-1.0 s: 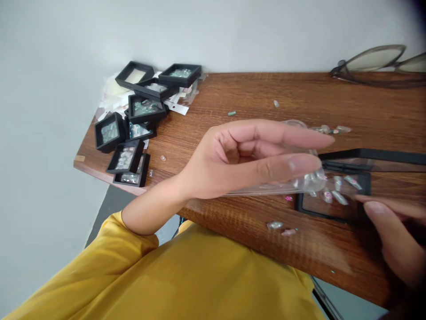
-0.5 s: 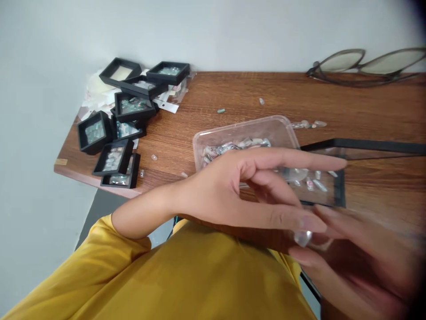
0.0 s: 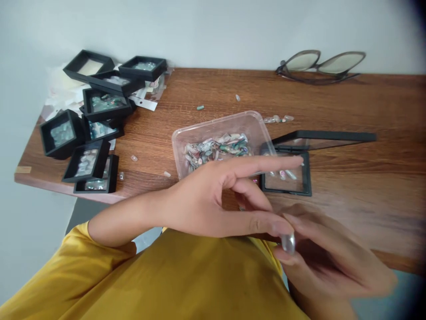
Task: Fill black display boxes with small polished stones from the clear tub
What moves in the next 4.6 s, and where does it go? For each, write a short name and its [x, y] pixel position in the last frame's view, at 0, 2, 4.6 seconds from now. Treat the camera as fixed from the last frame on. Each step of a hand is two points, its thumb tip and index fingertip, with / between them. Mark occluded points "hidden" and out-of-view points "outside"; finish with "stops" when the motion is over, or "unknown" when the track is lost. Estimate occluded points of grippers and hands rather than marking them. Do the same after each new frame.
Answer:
clear plastic tub of stones: [223, 147] [233, 147] [238, 146]
silvery oval stone: [288, 242] [296, 177] [296, 177]
left hand: [284, 227]/[308, 163] [241, 150]/[247, 141] [219, 155]/[231, 161]
right hand: [271, 238]/[292, 210] [303, 188]/[306, 170] unknown

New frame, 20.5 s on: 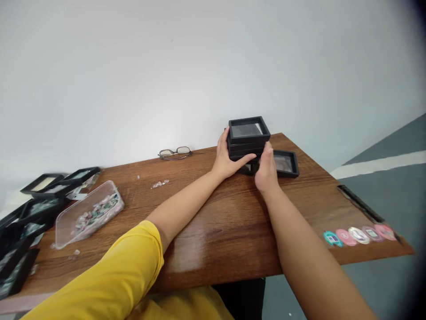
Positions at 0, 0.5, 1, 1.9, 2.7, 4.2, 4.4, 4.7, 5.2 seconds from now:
stack of black display boxes: [248, 140] [231, 148] [232, 148] [229, 145] [208, 151] [196, 177] [196, 177] [195, 177] [198, 180]
left hand: [256, 158]/[227, 126] [237, 170]/[214, 135] [238, 173]/[216, 134] [237, 168]/[214, 132] [221, 172]/[191, 140] [204, 197]/[188, 167] [203, 198]/[187, 169] [202, 198]/[187, 169] [203, 204]/[189, 174]

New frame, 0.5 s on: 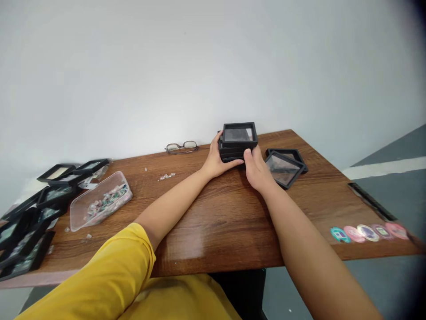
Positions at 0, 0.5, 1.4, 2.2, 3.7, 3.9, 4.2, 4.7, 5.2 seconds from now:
stack of black display boxes: [238, 142] [240, 142] [236, 139] [215, 144] [202, 170] [202, 171] [202, 170] [205, 173] [197, 166]
left hand: [243, 164]/[222, 129] [245, 167]/[224, 128] [244, 162]/[221, 126] [228, 165]/[199, 134] [210, 189]/[195, 161] [209, 190]/[194, 163] [208, 190]/[193, 162] [209, 196]/[195, 167] [205, 183]/[186, 163]

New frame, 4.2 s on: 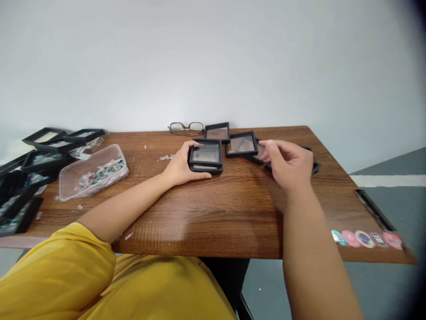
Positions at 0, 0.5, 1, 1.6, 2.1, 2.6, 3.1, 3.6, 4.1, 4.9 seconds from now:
stack of black display boxes: [206, 156] [209, 158] [202, 149] [209, 170] [209, 171] [210, 174] [213, 172] stops
black display box with clear window: [242, 144] [241, 145] [248, 140] [219, 154] [210, 157] [211, 159] [213, 157] [213, 155] stops
black display box with clear window: [260, 155] [260, 155] [260, 155] [260, 155] [260, 155] [248, 150] [250, 152] [254, 147] stops
left hand: [210, 177]/[198, 146] [209, 183]/[199, 151] [208, 169]/[190, 145] [210, 190]/[201, 149] [209, 191]/[199, 137] [210, 189]/[200, 138] [211, 182]/[201, 139] [212, 179]/[203, 138] [212, 185]/[200, 134] [213, 184]/[201, 144]
right hand: [266, 141]/[257, 146] [245, 158]/[249, 147] [255, 152]/[257, 147] [226, 168]/[229, 164] [219, 171]/[217, 164] [244, 152]/[239, 145] [239, 156]/[238, 142] [225, 164]/[226, 160] [227, 162]/[227, 159] [226, 166]/[231, 163]

